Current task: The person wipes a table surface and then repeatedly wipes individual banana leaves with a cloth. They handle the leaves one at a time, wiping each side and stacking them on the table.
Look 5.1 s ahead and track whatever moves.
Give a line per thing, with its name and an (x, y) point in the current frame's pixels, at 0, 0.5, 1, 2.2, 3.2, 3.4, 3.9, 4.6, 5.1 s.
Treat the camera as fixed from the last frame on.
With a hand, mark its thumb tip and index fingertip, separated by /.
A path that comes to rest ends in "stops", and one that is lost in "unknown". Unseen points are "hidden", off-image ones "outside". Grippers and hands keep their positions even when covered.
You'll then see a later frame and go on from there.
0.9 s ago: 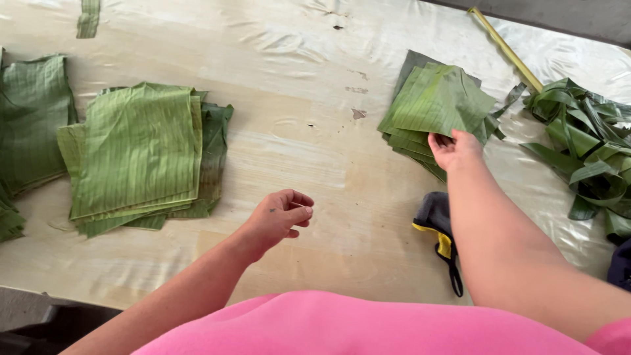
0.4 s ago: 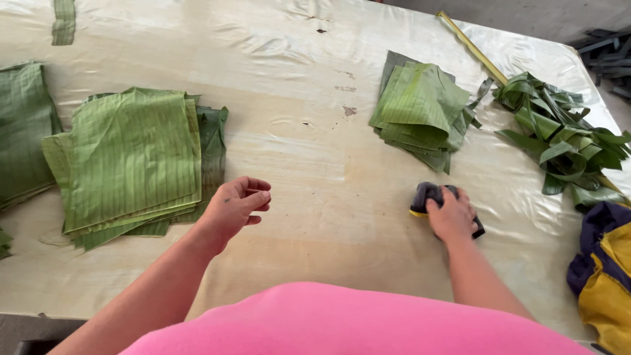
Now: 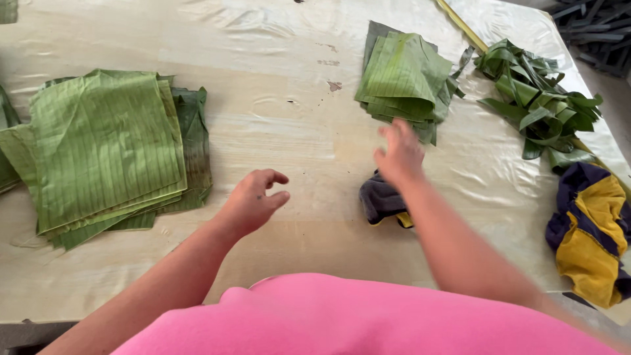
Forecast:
gray and yellow wiping cloth: (385, 200) (385, 200) (400, 209) (426, 215) (433, 221) (431, 219) (428, 217) (418, 215) (301, 234)
pale green banana leaf piece: (404, 69) (423, 91) (413, 83) stops
green rectangular banana leaf piece: (104, 146) (104, 146) (104, 146) (131, 129) (136, 127) (135, 128) (133, 120) (322, 194) (297, 185)
left hand: (284, 195)/(280, 181) (273, 206)/(269, 195) (192, 188)/(178, 159) (152, 143)/(150, 146) (127, 131)/(133, 146) (139, 137)/(144, 146) (147, 139)/(133, 138) (320, 250)/(320, 221) (294, 276)/(290, 235)
right hand: (377, 151)/(381, 132) (395, 126)/(391, 107) (386, 201)/(397, 175) (384, 198)/(400, 173) (384, 194)/(400, 169) (384, 194)/(400, 168) (382, 191)/(397, 167) (383, 190)/(387, 169) (306, 221)/(295, 198)

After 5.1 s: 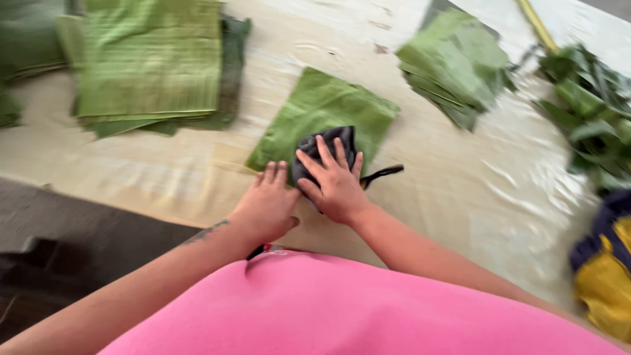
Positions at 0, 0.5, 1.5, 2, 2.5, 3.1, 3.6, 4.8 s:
gray and yellow wiping cloth: (323, 158) (352, 105) (398, 86) (419, 166) (423, 183) (425, 185) (423, 179) (316, 125)
green rectangular banana leaf piece: (325, 120) (313, 138) (317, 137) (321, 136) (326, 135) (328, 128) (391, 83) (313, 163)
left hand: (295, 225)/(299, 185) (283, 220)/(299, 182) (301, 198)/(303, 186) (334, 213)/(336, 187) (363, 205)/(343, 177) (332, 149)/(325, 144) (357, 47)/(353, 62) (273, 175)/(262, 152)
right hand: (318, 176)/(313, 151) (360, 100)/(357, 81) (387, 74)/(381, 68) (413, 162)/(409, 146) (398, 192)/(395, 171) (397, 193)/(394, 173) (394, 191)/(391, 172) (324, 149)/(304, 132)

